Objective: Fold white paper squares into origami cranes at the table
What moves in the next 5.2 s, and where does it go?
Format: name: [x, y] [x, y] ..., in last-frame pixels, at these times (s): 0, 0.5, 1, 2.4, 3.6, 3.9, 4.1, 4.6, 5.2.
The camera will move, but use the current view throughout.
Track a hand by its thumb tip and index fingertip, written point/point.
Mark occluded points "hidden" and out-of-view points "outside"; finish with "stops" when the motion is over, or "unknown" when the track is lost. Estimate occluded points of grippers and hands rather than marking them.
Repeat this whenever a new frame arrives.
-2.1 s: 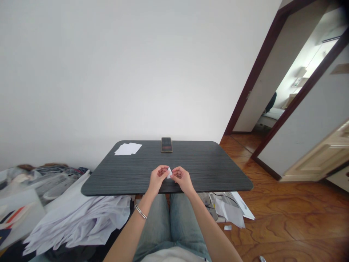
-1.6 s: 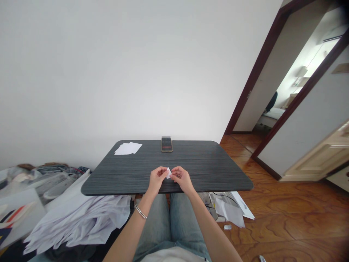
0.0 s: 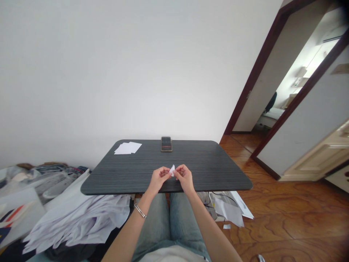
right hand: [174, 171]/[177, 171] [175, 171]/[175, 169] [175, 171]/[177, 170] [176, 172]/[177, 173] [177, 173]/[176, 176] [177, 172]/[175, 174] [182, 168]/[178, 170] [179, 177]/[179, 177] [179, 174]/[177, 175]

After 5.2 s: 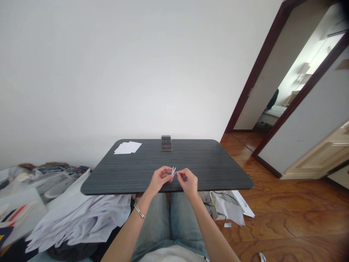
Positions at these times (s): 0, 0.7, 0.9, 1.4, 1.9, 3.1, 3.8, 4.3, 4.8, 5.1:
left hand: [174, 176]/[173, 171] [175, 177]/[174, 172] [173, 174]/[172, 163] [173, 175]/[174, 174] [173, 175]/[175, 172] [173, 179]/[178, 176] [174, 181]/[179, 179] stops
right hand: [179, 174]/[177, 175] [178, 174]/[177, 175] [179, 173]/[177, 175] [179, 173]/[176, 174] [178, 173]/[177, 173] [180, 176]/[181, 180] [184, 180]/[181, 181] [182, 178]/[181, 181] [183, 179]/[183, 185] [183, 179]/[183, 184]

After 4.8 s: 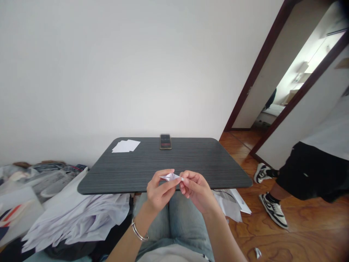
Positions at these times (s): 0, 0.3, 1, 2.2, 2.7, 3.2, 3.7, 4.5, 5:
left hand: [172, 183]/[181, 181] [173, 182]/[181, 181] [174, 183]/[181, 181] [175, 183]/[182, 181] [175, 180]/[169, 159] [178, 174]/[176, 170] [172, 173]/[172, 165] [177, 178]/[181, 177] [182, 180]/[185, 175]

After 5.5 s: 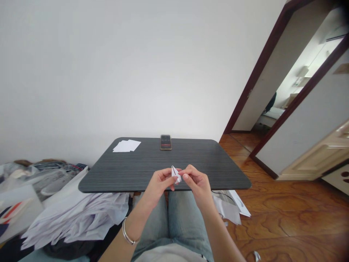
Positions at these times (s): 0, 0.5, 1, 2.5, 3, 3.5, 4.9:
left hand: [180, 177]/[184, 171] [181, 177]/[184, 172] [172, 171]/[171, 168] [180, 183]/[180, 182] [180, 182]/[180, 182] [180, 183]/[180, 182] [179, 182]/[181, 179]
right hand: [184, 175]/[179, 176] [179, 177]/[178, 184] [178, 177]/[179, 178] [184, 181]/[184, 183] stops

